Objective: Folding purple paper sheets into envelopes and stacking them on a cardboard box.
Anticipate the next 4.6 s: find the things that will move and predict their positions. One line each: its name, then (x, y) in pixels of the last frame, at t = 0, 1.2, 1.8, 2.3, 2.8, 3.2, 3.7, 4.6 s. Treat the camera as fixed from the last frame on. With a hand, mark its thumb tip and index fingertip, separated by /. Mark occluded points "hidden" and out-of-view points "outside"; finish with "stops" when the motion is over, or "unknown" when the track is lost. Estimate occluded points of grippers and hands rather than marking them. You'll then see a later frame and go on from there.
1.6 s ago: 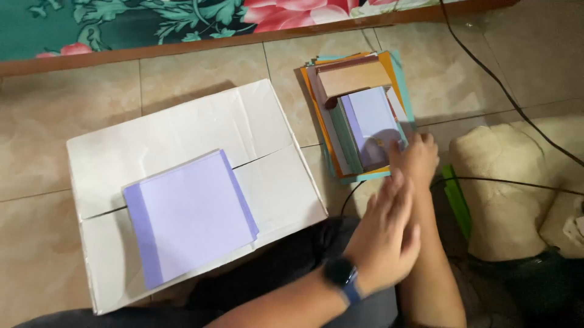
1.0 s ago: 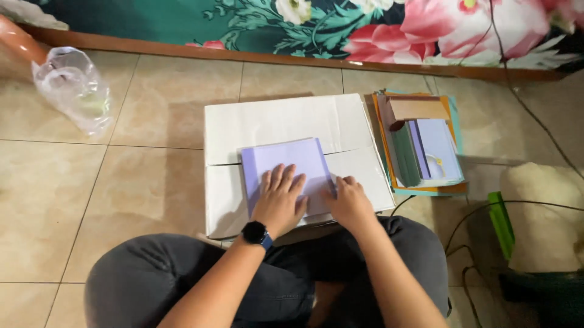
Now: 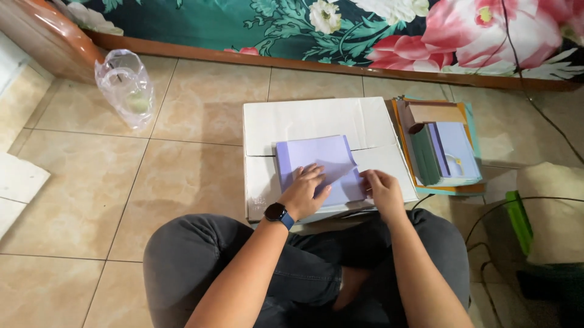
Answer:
purple paper sheet: (319, 171) (299, 178) (305, 175) (374, 123) (380, 127) stops
left hand: (331, 188)/(326, 178) (310, 181)/(307, 160) (307, 178)/(305, 154) (331, 182)/(324, 159) (335, 194)/(328, 169) (339, 208)/(327, 175) (339, 201)/(326, 176) (318, 187)/(321, 174)
right hand: (370, 172)/(360, 176) (316, 182)/(312, 158) (326, 190)/(335, 191) (395, 136)/(400, 135) (375, 167)/(393, 164) (362, 178)/(369, 172) (369, 175)/(363, 175) (355, 189)/(360, 170)

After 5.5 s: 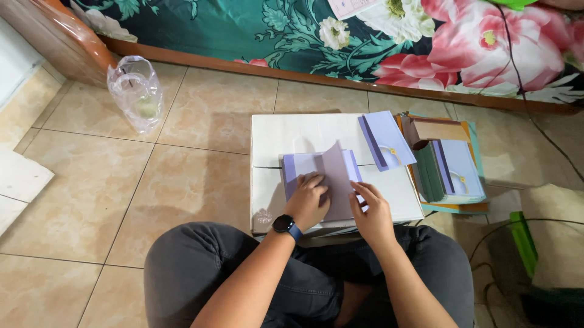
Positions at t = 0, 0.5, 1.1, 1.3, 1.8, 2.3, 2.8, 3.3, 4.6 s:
purple paper sheet: (327, 182) (317, 178) (316, 180) (313, 183) (305, 188) stops
purple paper sheet: hidden (346, 173) (340, 174) (336, 183) stops
left hand: (326, 197)/(327, 190) (334, 183)/(330, 183) (321, 181)/(320, 168) (309, 182)/(295, 144) (313, 192)/(313, 172) (314, 194)/(312, 171) (311, 190)/(311, 168) (340, 228)/(337, 202) (326, 202)/(332, 189)
right hand: (351, 195)/(350, 182) (336, 205)/(335, 190) (338, 197)/(350, 174) (366, 196)/(368, 177) (325, 216)/(321, 194) (317, 176)/(316, 155) (332, 225)/(334, 219) (357, 200)/(348, 195) (351, 194)/(347, 195)

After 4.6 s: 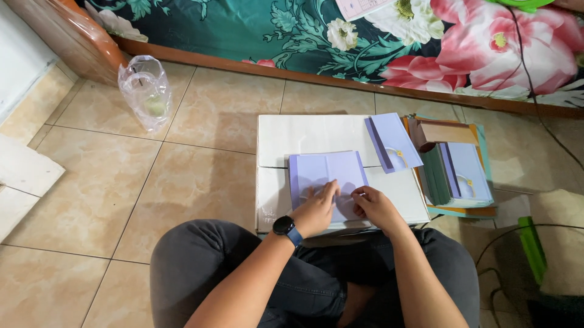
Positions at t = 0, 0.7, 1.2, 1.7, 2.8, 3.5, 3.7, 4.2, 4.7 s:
purple paper sheet: (313, 185) (383, 143) (394, 141) (400, 144) stops
purple paper sheet: (346, 179) (346, 179) (346, 179) (346, 179) (339, 184) (337, 187) (334, 186) (326, 190) (310, 189)
left hand: (331, 203)/(337, 191) (343, 202)/(347, 182) (339, 209)/(331, 189) (345, 218)/(332, 187) (349, 220)/(335, 189) (345, 224)/(335, 192) (344, 212)/(336, 193) (336, 201)/(332, 195) (325, 192)/(329, 182)
right hand: (356, 195)/(353, 196) (402, 160)/(409, 165) (410, 154)/(421, 148) (362, 204)/(368, 196) (390, 184)/(375, 190) (394, 183)/(379, 188) (385, 190)/(376, 194) (384, 187)/(374, 188) (338, 209)/(328, 199)

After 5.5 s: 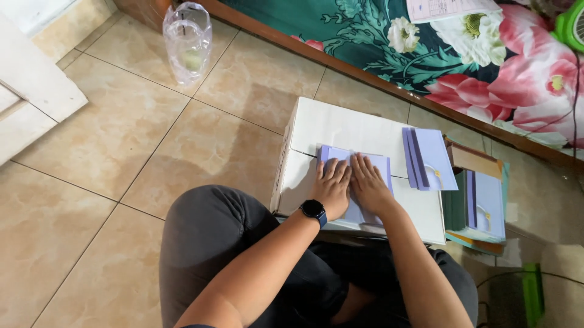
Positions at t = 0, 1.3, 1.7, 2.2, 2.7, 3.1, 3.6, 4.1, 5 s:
purple paper sheet: (337, 182) (348, 184) (350, 184) (435, 145) (444, 159) stops
purple paper sheet: (376, 182) (376, 182) (376, 182) (376, 182) (376, 181) (370, 188) (351, 185) (346, 175) (344, 184)
left hand: (346, 188)/(349, 169) (348, 188)/(349, 170) (347, 188)/(350, 171) (372, 213)/(369, 189) (372, 221)/(365, 192) (369, 210)/(360, 197) (357, 184)/(371, 161) (352, 186)/(350, 164) (344, 189)/(346, 165)
right hand: (353, 179)/(354, 158) (367, 196)/(375, 186) (358, 205)/(362, 188) (449, 171)/(451, 159) (456, 181)/(468, 176) (412, 197)/(387, 192) (348, 219)/(350, 202) (359, 203)/(357, 179) (361, 219)/(368, 210)

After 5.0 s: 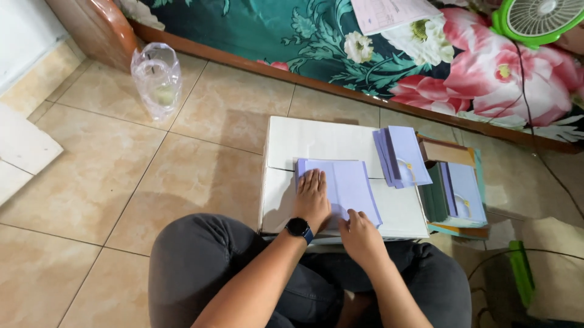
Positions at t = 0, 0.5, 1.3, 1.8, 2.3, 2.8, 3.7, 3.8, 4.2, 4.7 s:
purple paper sheet: (318, 191) (319, 192) (410, 154) stops
purple paper sheet: (353, 190) (353, 190) (353, 190) (353, 190) (335, 188) (319, 190) (317, 190) (317, 192) (325, 187) (349, 183)
left hand: (323, 196)/(322, 172) (327, 192)/(325, 172) (347, 214)/(344, 190) (348, 215)/(338, 187) (345, 213)/(339, 190) (333, 198)/(340, 181) (325, 198)/(323, 176) (325, 200)/(322, 178) (326, 198)/(328, 176) (340, 219)/(353, 187)
right hand: (343, 223)/(349, 213) (336, 206)/(345, 212) (433, 166)/(434, 170) (363, 209)/(372, 205) (365, 202)/(368, 190) (337, 222)/(333, 209) (337, 231)/(337, 213) (334, 223)/(339, 218) (339, 207)/(341, 198) (361, 201)/(360, 188)

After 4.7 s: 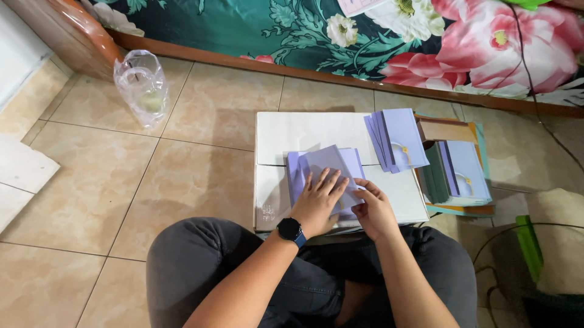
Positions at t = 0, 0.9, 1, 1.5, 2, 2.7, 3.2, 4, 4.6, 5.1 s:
purple paper sheet: (328, 179) (393, 137) (378, 153) stops
purple paper sheet: (318, 183) (318, 183) (318, 183) (318, 183) (318, 183) (335, 183) (306, 187) (296, 192) (305, 184) (398, 145)
left hand: (336, 212)/(346, 179) (344, 206)/(333, 180) (344, 205)/(330, 179) (342, 212)/(330, 181) (343, 210)/(329, 183) (338, 203)/(332, 184) (322, 184)/(322, 164) (315, 192)/(310, 170) (313, 181)/(310, 160) (347, 206)/(340, 182)
right hand: (355, 192)/(353, 180) (419, 164)/(450, 154) (405, 170)/(428, 154) (349, 196)/(360, 186) (351, 199)/(354, 187) (360, 196)/(370, 171) (333, 207)/(326, 204) (328, 224)/(327, 196) (327, 193)/(339, 188) (413, 169)/(423, 165)

